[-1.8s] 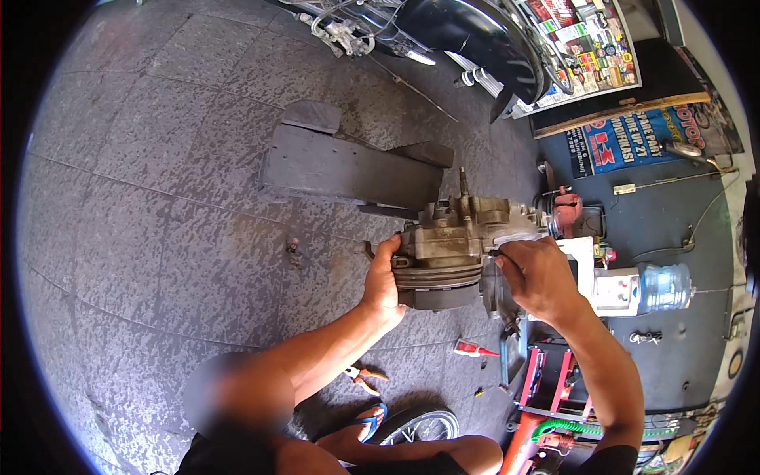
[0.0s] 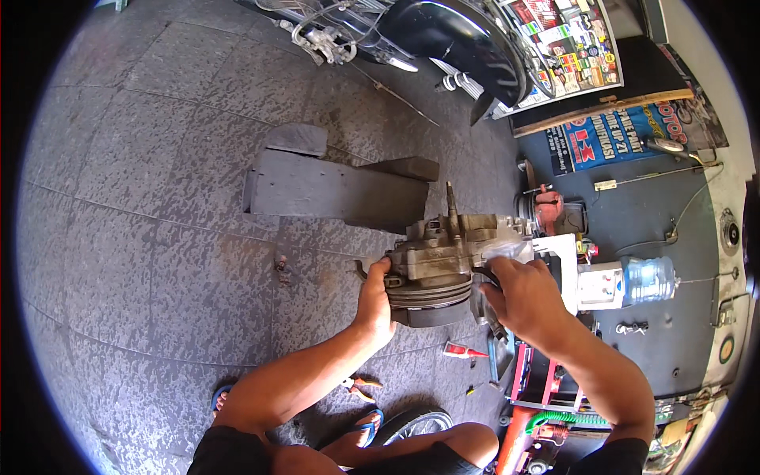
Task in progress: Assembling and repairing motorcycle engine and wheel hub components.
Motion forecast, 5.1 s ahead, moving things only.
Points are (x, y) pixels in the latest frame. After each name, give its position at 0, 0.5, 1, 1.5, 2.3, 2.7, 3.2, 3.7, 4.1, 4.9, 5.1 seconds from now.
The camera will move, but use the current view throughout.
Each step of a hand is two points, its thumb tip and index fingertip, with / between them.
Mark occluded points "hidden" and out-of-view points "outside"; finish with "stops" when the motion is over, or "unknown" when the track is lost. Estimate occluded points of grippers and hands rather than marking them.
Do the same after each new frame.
metal engine crankcase: (461, 261) (454, 258) (445, 253) (466, 240) (472, 231) (504, 258) stops
spoked motorcycle wheel with tire: (416, 427) (416, 427) (416, 427) (416, 427) (385, 447) (389, 449) (457, 461) (463, 440) (430, 398) (367, 313) (363, 308)
left hand: (384, 255)/(409, 257) (381, 253)/(407, 256) (372, 249)/(403, 254) (410, 287)/(398, 283) (450, 206)/(439, 182) (426, 320)/(429, 316) (224, 339)/(224, 334) outside/(508, 448) (422, 450)/(461, 405) (448, 386)/(452, 330) (442, 376)/(447, 324)
right hand: (484, 277)/(494, 275) (496, 270)/(496, 261) (484, 253)/(491, 263) (466, 407)/(463, 406) (360, 453)/(362, 456) (336, 462)/(352, 455) (459, 472)/(462, 470) outside/(521, 462) (507, 436)/(501, 388) (383, 350)/(357, 326) (371, 349)/(367, 320)

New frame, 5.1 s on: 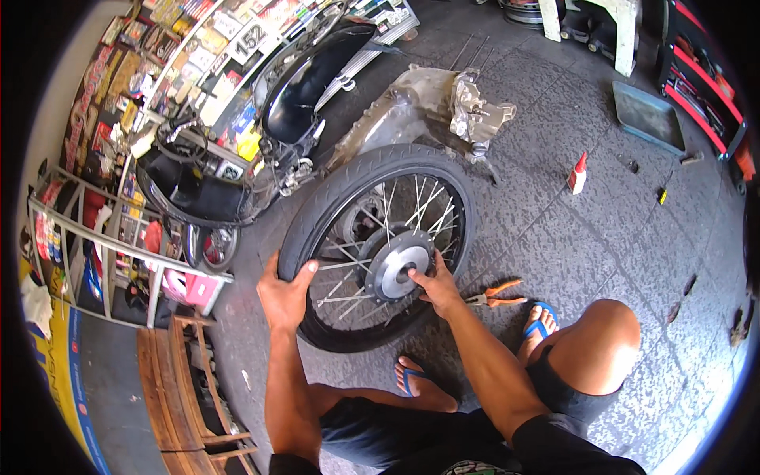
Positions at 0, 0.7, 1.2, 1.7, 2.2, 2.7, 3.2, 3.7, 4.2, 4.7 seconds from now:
spoked motorcycle wheel with tire: (378, 249) (352, 215) (346, 208) (347, 204) (340, 200) stops
left hand: (314, 259)/(284, 244) (276, 233)/(260, 230) (279, 237)/(255, 225) (269, 215)/(236, 207) (259, 232)/(233, 229) (265, 240)/(243, 235) (262, 233)/(237, 231) (315, 233)/(294, 220) (356, 224)/(315, 201) (358, 220)/(316, 200)
right hand: (411, 265)/(434, 247) (390, 232)/(415, 207) (384, 230)/(406, 208) (379, 231)/(399, 214) (374, 224)/(397, 201) (379, 223)/(396, 195) (374, 220)/(392, 194) (374, 219)/(394, 195) (374, 223)/(398, 200) (371, 227)/(403, 214)

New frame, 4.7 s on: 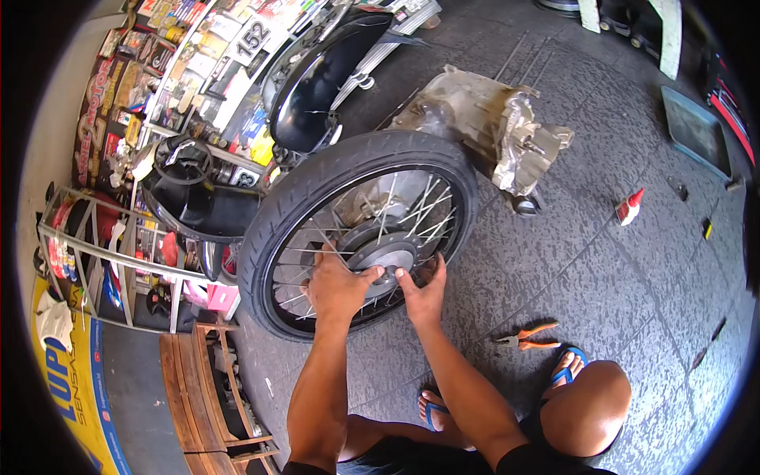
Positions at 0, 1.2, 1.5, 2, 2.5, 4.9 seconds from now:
spoked motorcycle wheel with tire: (360, 235) (390, 236) (386, 242) (389, 256) (389, 249) (383, 248)
dark wooden engine stand: hidden (311, 255) (302, 272) (305, 322) (315, 361) (672, 398)
left hand: (379, 269)/(328, 242) (344, 249)/(332, 229) (333, 269)/(324, 250) (313, 358)/(284, 339) (322, 393)/(290, 375) unknown
right hand: (395, 269)/(432, 248) (428, 258)/(403, 253) (423, 262)/(397, 260) (413, 275)/(392, 271) (419, 281)/(402, 279) (651, 438)/(694, 417)

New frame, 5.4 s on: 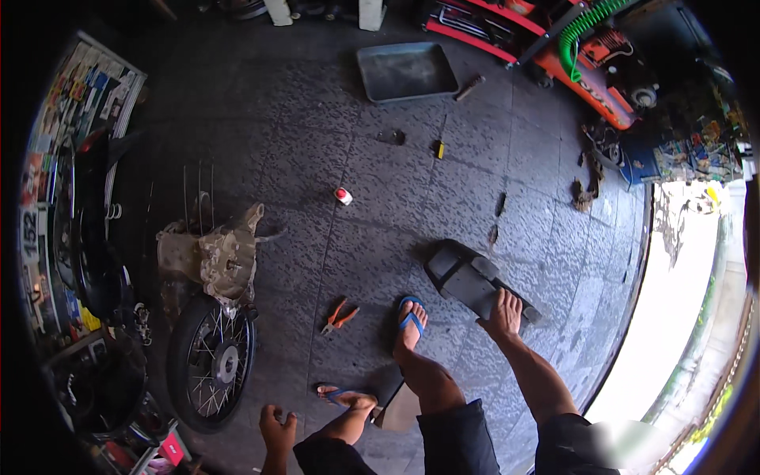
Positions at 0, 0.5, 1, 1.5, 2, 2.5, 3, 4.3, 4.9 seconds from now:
dark wooden engine stand: (477, 285) (469, 298) (457, 290) (476, 290) (523, 303) (614, 254) (683, 126) (624, 212) (620, 212)
left hand: (292, 413)/(279, 408) (290, 440)/(280, 438) (284, 455)/(278, 453) (274, 443)/(269, 440) (327, 370)/(320, 375) (524, 226)/(517, 233) (504, 172)/(497, 181) (565, 198)/(559, 199) (542, 227)/(532, 219)
right hand: (479, 319)/(502, 285) (484, 277)/(487, 271) (437, 264)/(450, 270) (473, 267)/(476, 277) (538, 302)/(531, 306) (627, 257)/(622, 263) (703, 139)/(691, 141) (609, 224)/(615, 222) (598, 187)/(596, 197)

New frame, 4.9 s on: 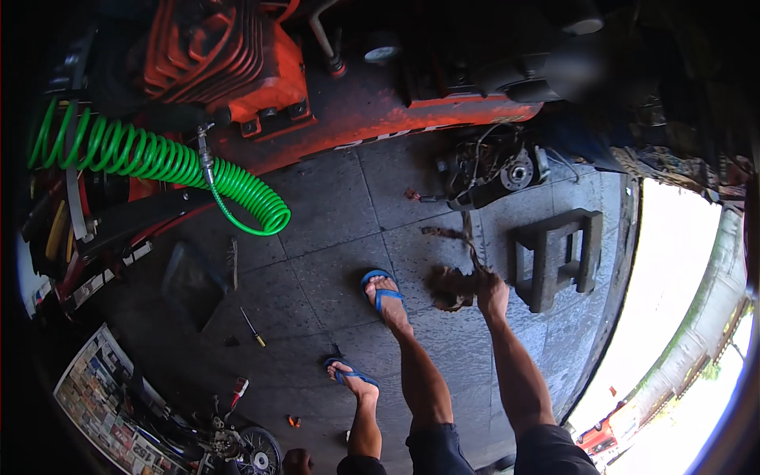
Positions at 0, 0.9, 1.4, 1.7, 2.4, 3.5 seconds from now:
dirty brown rag: (457, 275) (298, 470) outside outside outside (346, 416)
cylinder head with sprocket and hoses: (496, 169) (506, 165) (446, 214) (324, 347) (288, 390) (288, 390)
left hand: (316, 447)/(310, 439) outside outside outside outside (290, 427)/(291, 427)
right hand: (480, 268)/(482, 278) (469, 188)/(475, 184) (420, 238)/(426, 245) (331, 375)/(332, 367) outside/(310, 464) (347, 411)/(344, 399)

